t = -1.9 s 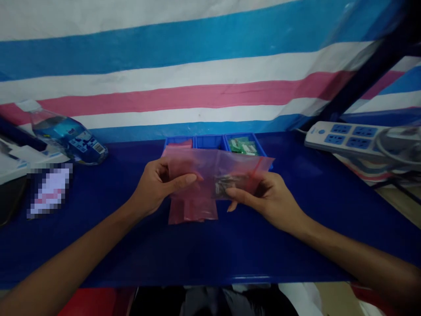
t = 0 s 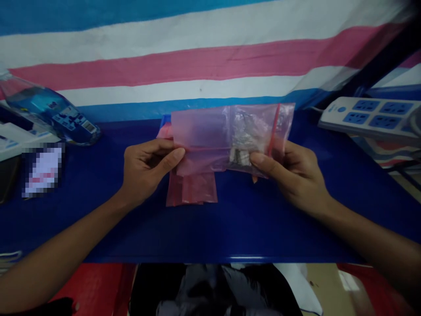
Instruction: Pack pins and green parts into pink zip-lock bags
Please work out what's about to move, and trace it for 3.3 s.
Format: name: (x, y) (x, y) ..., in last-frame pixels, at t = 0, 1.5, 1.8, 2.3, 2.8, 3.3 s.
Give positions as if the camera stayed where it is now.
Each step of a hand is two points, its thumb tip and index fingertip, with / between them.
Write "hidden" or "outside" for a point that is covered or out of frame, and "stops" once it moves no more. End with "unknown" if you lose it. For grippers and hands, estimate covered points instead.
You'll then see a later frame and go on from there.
empty pink zip-lock bag: (201, 140) (183, 143) (191, 156) (214, 137) (213, 175) (206, 175)
pink zip-lock bag with parts: (258, 139) (235, 159) (213, 186) (218, 177) (225, 184) (224, 175)
left hand: (183, 154)/(185, 151) (171, 146)/(157, 144) (176, 149)/(175, 154) (194, 174)/(198, 154) (206, 184)/(205, 156) (194, 164)/(197, 166)
right hand: (252, 159)/(253, 167) (246, 169)/(241, 168) (230, 183)/(219, 162) (235, 175)/(231, 143) (242, 170)/(238, 170) (241, 171)/(230, 164)

